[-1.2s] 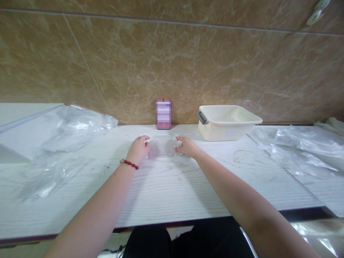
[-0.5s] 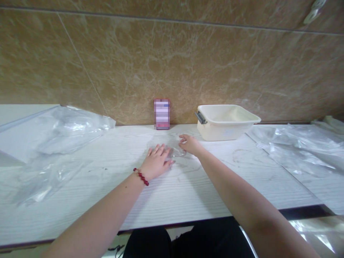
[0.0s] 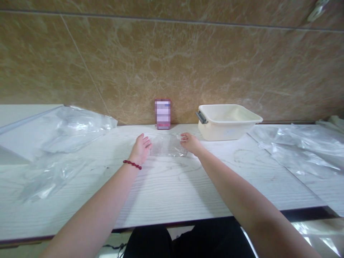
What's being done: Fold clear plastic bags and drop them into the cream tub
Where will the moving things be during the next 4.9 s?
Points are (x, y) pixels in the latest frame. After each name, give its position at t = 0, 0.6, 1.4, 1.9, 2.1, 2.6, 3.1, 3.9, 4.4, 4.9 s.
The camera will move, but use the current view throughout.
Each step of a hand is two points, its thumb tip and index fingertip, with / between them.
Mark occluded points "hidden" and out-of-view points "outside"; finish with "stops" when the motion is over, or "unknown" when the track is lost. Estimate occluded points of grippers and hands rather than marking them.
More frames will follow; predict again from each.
clear plastic bag: (167, 145) (167, 145) (167, 145) (171, 146) (169, 145) (170, 145) (173, 144) (174, 143) (177, 148) (177, 146)
left hand: (142, 135)/(145, 133) (153, 145)/(150, 136) (153, 146)/(151, 139) (170, 152)/(171, 144) (170, 154)/(171, 145) (170, 148)/(169, 140) (175, 141)/(172, 136) (168, 144)/(164, 136) (171, 148)/(170, 142) (173, 150)/(176, 146)
right hand: (181, 142)/(181, 136) (181, 143)/(179, 138) (181, 144)/(180, 137) (178, 138)/(175, 135) (172, 143)/(170, 140) (173, 145)/(172, 139) (174, 146)/(171, 138) (184, 147)/(183, 144) (185, 155)/(185, 156) (185, 145)/(182, 144)

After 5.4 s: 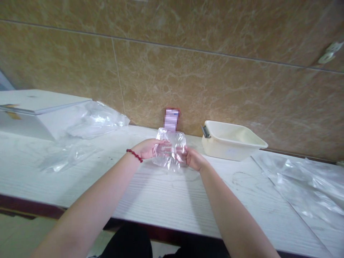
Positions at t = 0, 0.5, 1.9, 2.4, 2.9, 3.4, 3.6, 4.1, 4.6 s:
clear plastic bag: (170, 150) (170, 153) (176, 154) (172, 143) (172, 145) (173, 145) (174, 146) (175, 150) (168, 156)
left hand: (166, 142)/(171, 143) (165, 151)/(170, 149) (167, 149)/(172, 145) (163, 143)/(165, 136) (163, 143)/(164, 137) (168, 148)/(169, 139) (169, 150)/(170, 140) (170, 156)/(172, 145) (171, 161)/(176, 153)
right hand: (185, 146)/(176, 149) (178, 150)/(176, 152) (184, 148)/(187, 151) (186, 143)/(186, 145) (178, 148)/(184, 148) (180, 147)/(187, 146) (182, 146)/(188, 145) (192, 141)/(190, 143) (169, 159)/(166, 151)

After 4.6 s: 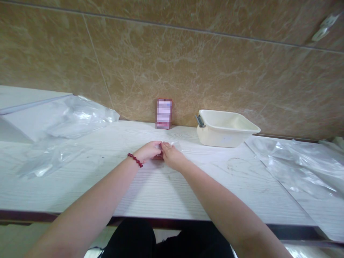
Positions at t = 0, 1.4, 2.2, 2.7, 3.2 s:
clear plastic bag: (163, 148) (169, 151) (169, 152) (170, 149) (170, 141)
left hand: (166, 154)/(171, 146) (167, 154)/(164, 145) (157, 153)/(155, 154) (160, 151)/(166, 146) (164, 141)/(168, 135)
right hand: (163, 152)/(161, 144) (172, 148)/(173, 141) (182, 141)/(179, 141) (182, 136)/(181, 138) (177, 136)/(174, 140)

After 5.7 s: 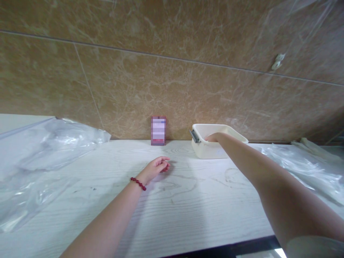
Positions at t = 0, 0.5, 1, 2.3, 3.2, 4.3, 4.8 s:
clear plastic bag: (30, 201) (30, 201) (30, 201) (28, 200) (2, 205) (160, 218) (140, 212)
left hand: (168, 163)/(170, 160) (168, 163)/(170, 161) (168, 163)/(170, 161) (13, 200)/(10, 208) outside (169, 210)/(159, 185) (141, 187)/(145, 180)

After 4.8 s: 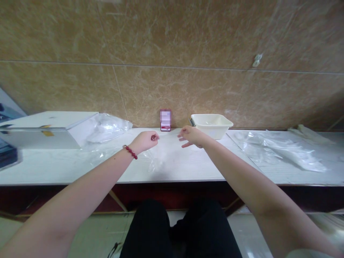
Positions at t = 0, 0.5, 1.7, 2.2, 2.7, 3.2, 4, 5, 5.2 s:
clear plastic bag: (156, 157) (169, 150) (171, 125) (170, 142) (169, 151) (169, 148) stops
left hand: (156, 141)/(158, 140) (171, 135)/(170, 131) (165, 117)/(165, 115) (164, 149)/(165, 148) (155, 168)/(162, 156) (174, 160)/(173, 150) (176, 162)/(172, 150) (166, 136)/(166, 132) (162, 142)/(161, 137)
right hand: (181, 133)/(181, 134) (172, 127)/(172, 126) (176, 115)/(176, 115) (172, 151)/(171, 152) (175, 161)/(176, 157) (173, 150)/(169, 148) (182, 136)/(185, 131) (172, 155)/(176, 147) (172, 155)/(176, 147)

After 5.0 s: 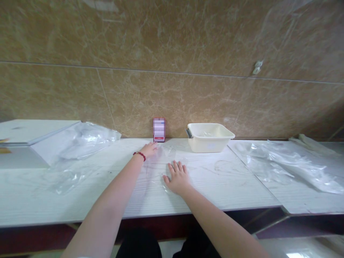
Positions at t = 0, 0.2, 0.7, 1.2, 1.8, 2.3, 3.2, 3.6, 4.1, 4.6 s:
clear plastic bag: (163, 166) (163, 166) (167, 168) (171, 167) (167, 167) stops
left hand: (158, 149)/(159, 144) (153, 157)/(153, 150) (159, 160)/(158, 152) (174, 180)/(178, 169) (172, 162)/(174, 157) (171, 160)/(171, 162) (168, 164)/(169, 162) (167, 164)/(169, 163) (167, 164)/(169, 162) (162, 161)/(165, 158)
right hand: (165, 176)/(170, 164) (165, 176)/(170, 164) (183, 152)/(182, 151) (185, 158)/(186, 160) (177, 160)/(177, 154) (173, 165)/(172, 159) (179, 171)/(176, 164) (180, 173)/(175, 165) stops

